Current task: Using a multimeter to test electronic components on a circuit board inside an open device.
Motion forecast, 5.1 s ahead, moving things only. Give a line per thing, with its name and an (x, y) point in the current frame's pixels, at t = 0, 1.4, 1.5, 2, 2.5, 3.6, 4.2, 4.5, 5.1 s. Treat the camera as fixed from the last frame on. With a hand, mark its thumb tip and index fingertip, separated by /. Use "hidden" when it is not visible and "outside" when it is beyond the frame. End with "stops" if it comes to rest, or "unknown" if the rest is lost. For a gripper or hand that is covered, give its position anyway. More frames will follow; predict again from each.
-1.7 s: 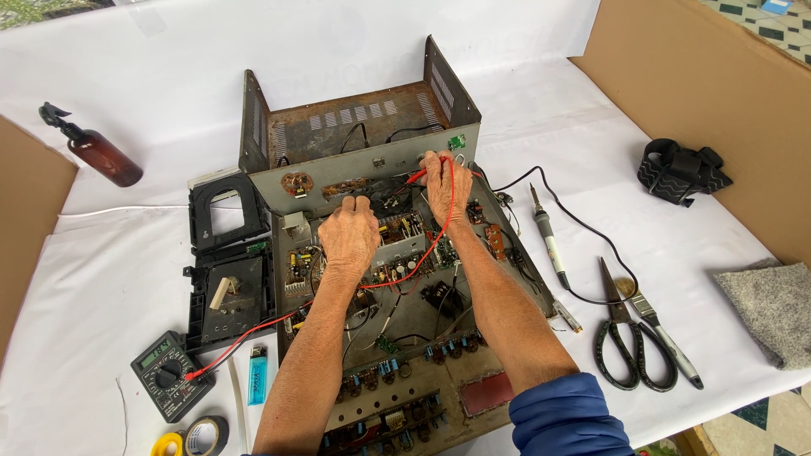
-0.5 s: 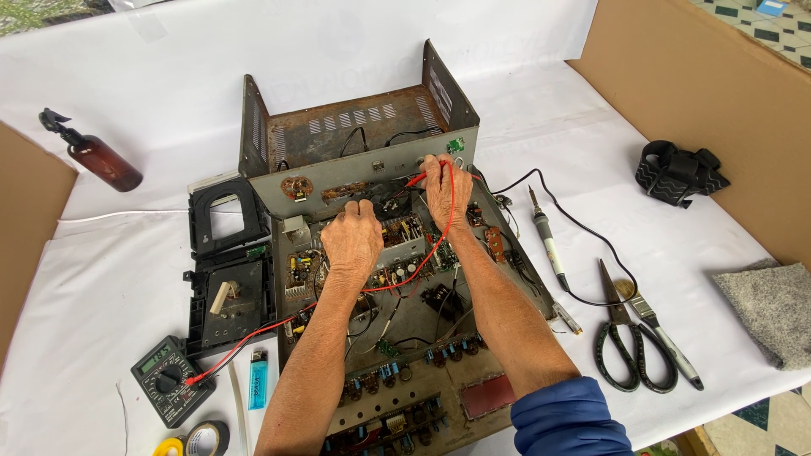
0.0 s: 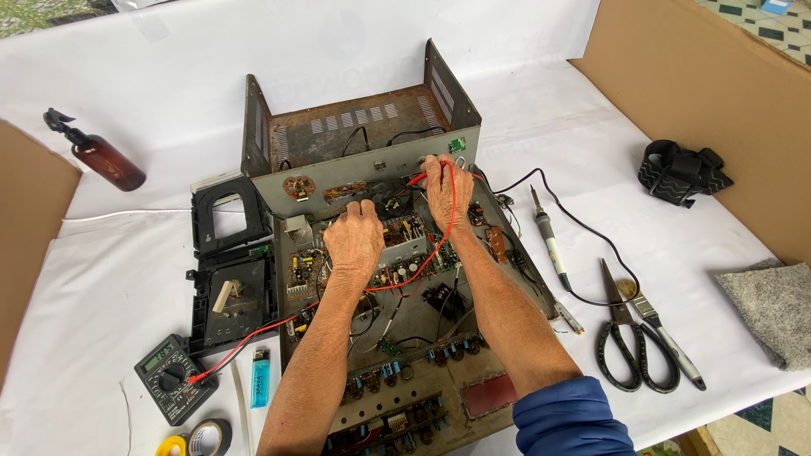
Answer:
right hand: (432, 155)/(423, 172) (432, 156)/(423, 173) (432, 156)/(424, 172) (425, 155)/(420, 172) (424, 165)/(418, 180) (424, 159)/(422, 159) (421, 168)/(419, 176) stops

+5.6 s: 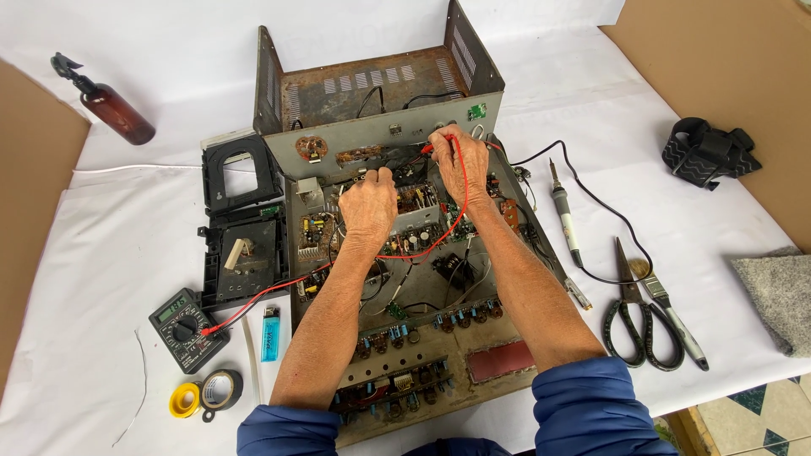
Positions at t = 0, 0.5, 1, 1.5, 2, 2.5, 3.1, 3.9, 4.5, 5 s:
red multimeter probe: (431, 148) (430, 148) (430, 147) (429, 148) (430, 148) (427, 144) (379, 130) (317, 143) stops
left hand: (391, 185)/(383, 184) (389, 193)/(388, 183) (392, 187)/(385, 185) (392, 187)/(386, 190) (393, 191)/(386, 188) (400, 190)/(389, 186) (281, 173)/(277, 170) (275, 182)/(280, 172) stops
right hand: (434, 131)/(430, 140) (435, 131)/(431, 141) (436, 131)/(432, 141) (436, 134)/(431, 143) (434, 134)/(431, 145) (433, 131)/(431, 141) (383, 125)/(377, 123) (323, 144)/(320, 140) (326, 151)/(321, 147) (329, 152)/(323, 146)

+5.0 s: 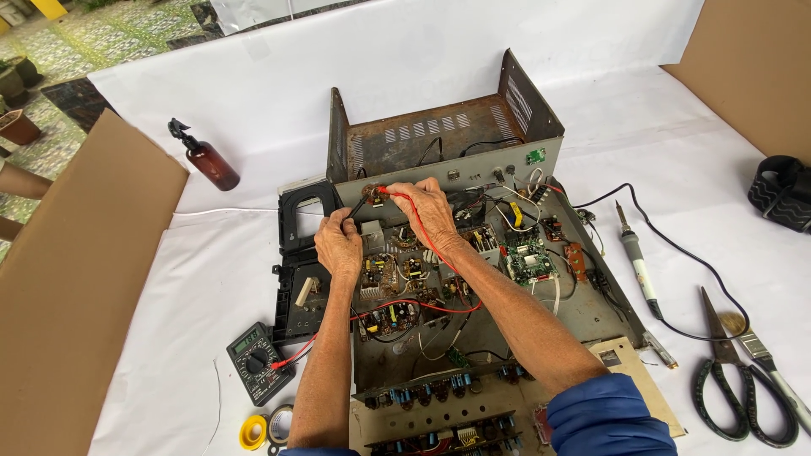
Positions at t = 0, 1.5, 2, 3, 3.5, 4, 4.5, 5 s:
red multimeter probe: (385, 191) (387, 193) (392, 200) (388, 203) stops
left hand: (346, 223)/(350, 213) (345, 223)/(351, 215) (342, 228)/(346, 219) (344, 230)/(347, 223) (346, 233)/(348, 225) (343, 233)/(345, 226) stops
right hand: (395, 196)/(390, 190) (398, 201)/(391, 194) (402, 200)/(396, 198) (399, 211)/(393, 206) stops

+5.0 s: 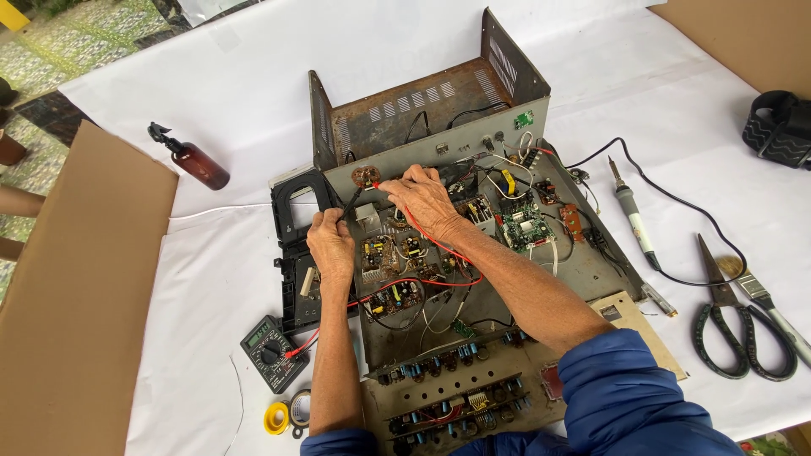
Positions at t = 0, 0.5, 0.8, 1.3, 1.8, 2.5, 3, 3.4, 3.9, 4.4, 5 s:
left hand: (337, 223)/(340, 215) (343, 226)/(342, 220) (343, 227)/(344, 221) (344, 227)/(345, 221) (354, 228)/(351, 222) (353, 227)/(351, 221) (350, 227)/(349, 222) (349, 226)/(348, 223) (348, 222)/(349, 220) (341, 224)/(343, 221) (341, 213)/(343, 212)

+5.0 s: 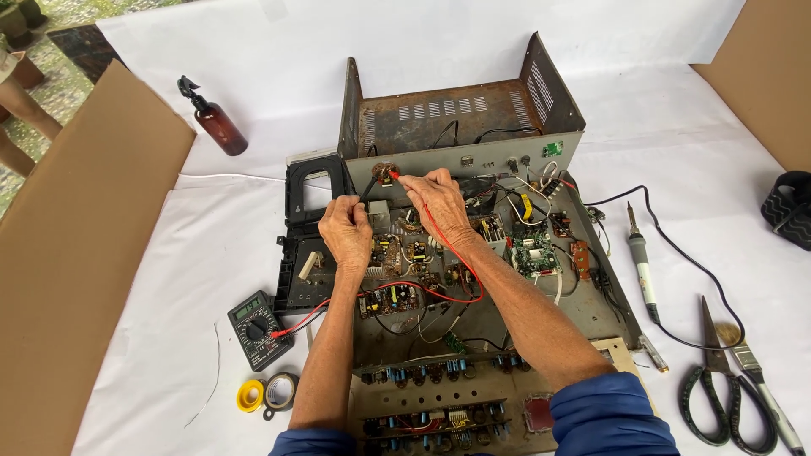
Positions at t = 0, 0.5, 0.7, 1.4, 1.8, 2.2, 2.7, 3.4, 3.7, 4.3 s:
right hand: (411, 192)/(403, 183) (412, 182)/(407, 179) (407, 183)/(403, 177) (412, 178)/(403, 170) (415, 172)/(407, 164) stops

